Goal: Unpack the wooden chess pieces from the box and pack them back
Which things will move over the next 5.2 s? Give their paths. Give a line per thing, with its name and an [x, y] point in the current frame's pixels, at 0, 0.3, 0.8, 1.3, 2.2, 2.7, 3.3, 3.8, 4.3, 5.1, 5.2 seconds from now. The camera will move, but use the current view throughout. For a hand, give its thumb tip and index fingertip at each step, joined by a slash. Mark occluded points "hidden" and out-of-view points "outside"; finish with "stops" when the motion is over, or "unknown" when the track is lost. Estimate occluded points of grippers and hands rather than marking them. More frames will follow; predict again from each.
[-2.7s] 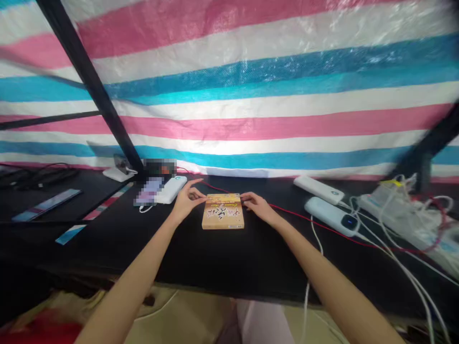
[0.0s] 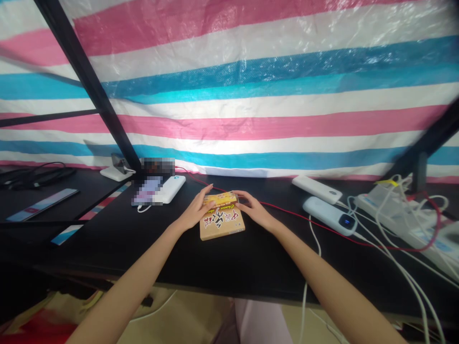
yellow printed box lid: [221, 214] [220, 212] [229, 208] [253, 182] [268, 187] stops
left hand: [214, 202]/[213, 185] [212, 201]/[213, 184] [198, 189]/[197, 180] [200, 191]/[198, 183] [200, 194]/[201, 187] [202, 194]/[204, 189] stops
right hand: [236, 204]/[231, 193] [236, 205]/[232, 191] [244, 198]/[241, 179] [260, 188]/[254, 180] [257, 199]/[253, 191] [245, 205]/[236, 197] [238, 204]/[234, 192] [238, 205]/[234, 193] [238, 206]/[233, 194] [236, 207]/[231, 198] [237, 207]/[231, 199]

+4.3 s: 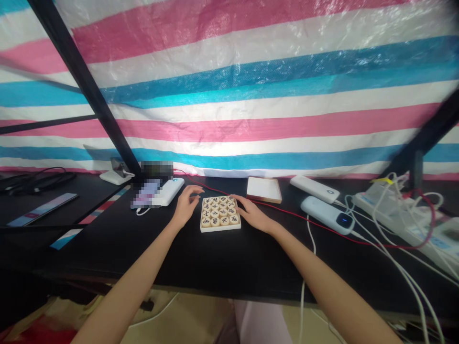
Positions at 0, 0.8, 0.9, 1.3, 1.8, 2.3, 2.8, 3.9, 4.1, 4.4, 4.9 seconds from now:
white chess box tray: [220, 214] [220, 214] [220, 214] [220, 214] [220, 214] [217, 217] [214, 221] [219, 231] stops
round wooden chess piece: [230, 200] [230, 200] [230, 200] [230, 200] [230, 200] [230, 200] [230, 200] [237, 216] [236, 214] [239, 207] [239, 207]
round wooden chess piece: [222, 202] [222, 202] [222, 202] [222, 202] [222, 202] [222, 202] [222, 202] [222, 202] [222, 202] [222, 202] [225, 214]
left hand: [199, 196]/[203, 194] [197, 195]/[203, 194] [199, 195]/[203, 193] [199, 197]/[203, 193] [201, 198]/[202, 192] [202, 198]/[201, 191] [201, 202]/[208, 196] [208, 210]/[216, 210] stops
right hand: [235, 207]/[231, 196] [234, 208]/[229, 200] [235, 208]/[229, 200] [235, 209]/[229, 201] [234, 209]/[229, 200] [233, 212]/[229, 198] [232, 210]/[227, 205] [236, 220]/[233, 215] [235, 218]/[235, 213] [237, 206]/[238, 204] [228, 219]/[222, 213]

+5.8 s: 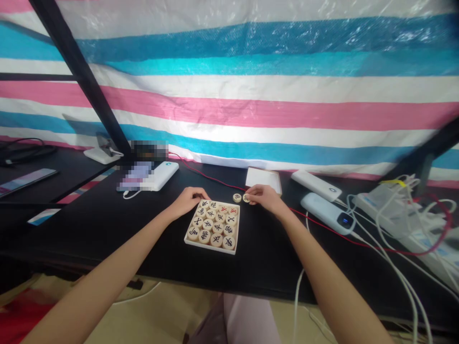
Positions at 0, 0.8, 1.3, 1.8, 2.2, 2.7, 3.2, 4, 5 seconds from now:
white chess box tray: [213, 226] [219, 239] [218, 238] [219, 238] stops
round wooden chess piece: [214, 204] [217, 215] [254, 194] [251, 195] stops
round wooden chess piece: [204, 204] [204, 204] [204, 204] [204, 204] [208, 207] [212, 212] [227, 194] [225, 197] hidden
left hand: [201, 200]/[209, 202] [205, 208]/[212, 211] [207, 208]/[212, 212] [207, 208]/[212, 212] [206, 208]/[211, 212] [208, 209]/[211, 213] [209, 206]/[216, 211] [211, 208]/[214, 211] [211, 215]/[214, 215]
right hand: [245, 196]/[247, 195] [221, 221]/[211, 213] [252, 196]/[251, 193] [255, 199]/[250, 191] [216, 220]/[200, 217] [217, 222]/[204, 216] [227, 197]/[226, 189] [227, 199]/[222, 197] [220, 218]/[219, 213]

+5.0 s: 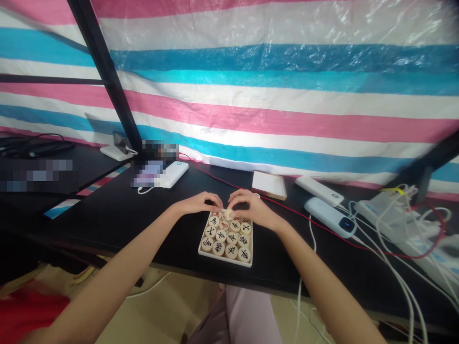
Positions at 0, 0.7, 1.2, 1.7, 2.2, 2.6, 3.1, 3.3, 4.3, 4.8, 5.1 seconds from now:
round wooden chess piece: [229, 214] [235, 200] stops
round wooden chess piece: [246, 227] [246, 227] [246, 227] [246, 227] [246, 227] [241, 229] [241, 224] [246, 204] stops
right hand: [230, 215]/[229, 210] [239, 202]/[237, 200] [238, 204]/[238, 205] [237, 204]/[235, 205] [249, 237]/[240, 224] [244, 227]/[241, 224] [242, 232]/[237, 223] [246, 208]/[244, 202] [249, 200]/[248, 202] [244, 203]/[240, 203] [230, 234]/[224, 228]

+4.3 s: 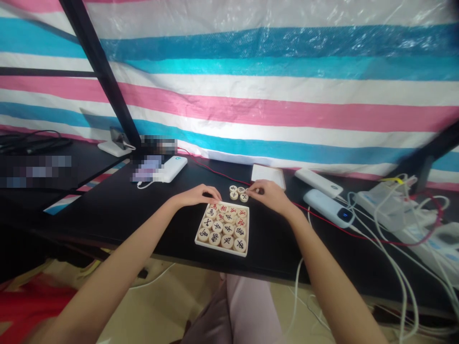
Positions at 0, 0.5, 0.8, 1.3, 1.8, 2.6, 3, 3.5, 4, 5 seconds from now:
round wooden chess piece: [229, 217] [229, 217] [229, 215] [237, 206] [250, 193] [249, 196] stops
round wooden chess piece: [211, 213] [211, 213] [211, 213] [211, 213] [211, 213] [211, 213] [211, 213] [236, 200] [259, 195] [258, 195]
right hand: [248, 193]/[246, 195] [243, 196]/[239, 196] [229, 226]/[223, 219] [239, 212]/[233, 205] [254, 199]/[250, 192] [249, 200]/[249, 199] [223, 219]/[210, 221] [236, 206]/[233, 203] [264, 198]/[259, 194] [229, 236]/[225, 228]

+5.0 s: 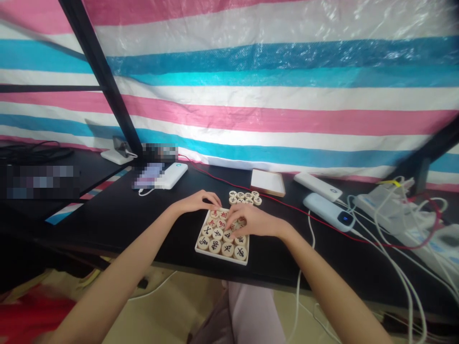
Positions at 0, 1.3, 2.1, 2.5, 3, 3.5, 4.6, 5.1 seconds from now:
round wooden chess piece: [228, 235] [235, 206] stops
round wooden chess piece: [240, 240] [240, 240] [240, 240] [240, 240] [240, 240] [232, 246] [242, 207] [240, 208]
right hand: [230, 242]/[225, 234] [234, 208]/[234, 203] [233, 206]/[234, 204] [233, 208]/[232, 205] [231, 218]/[226, 212] [234, 254]/[226, 245] [243, 208]/[246, 205] [240, 207]/[243, 211]

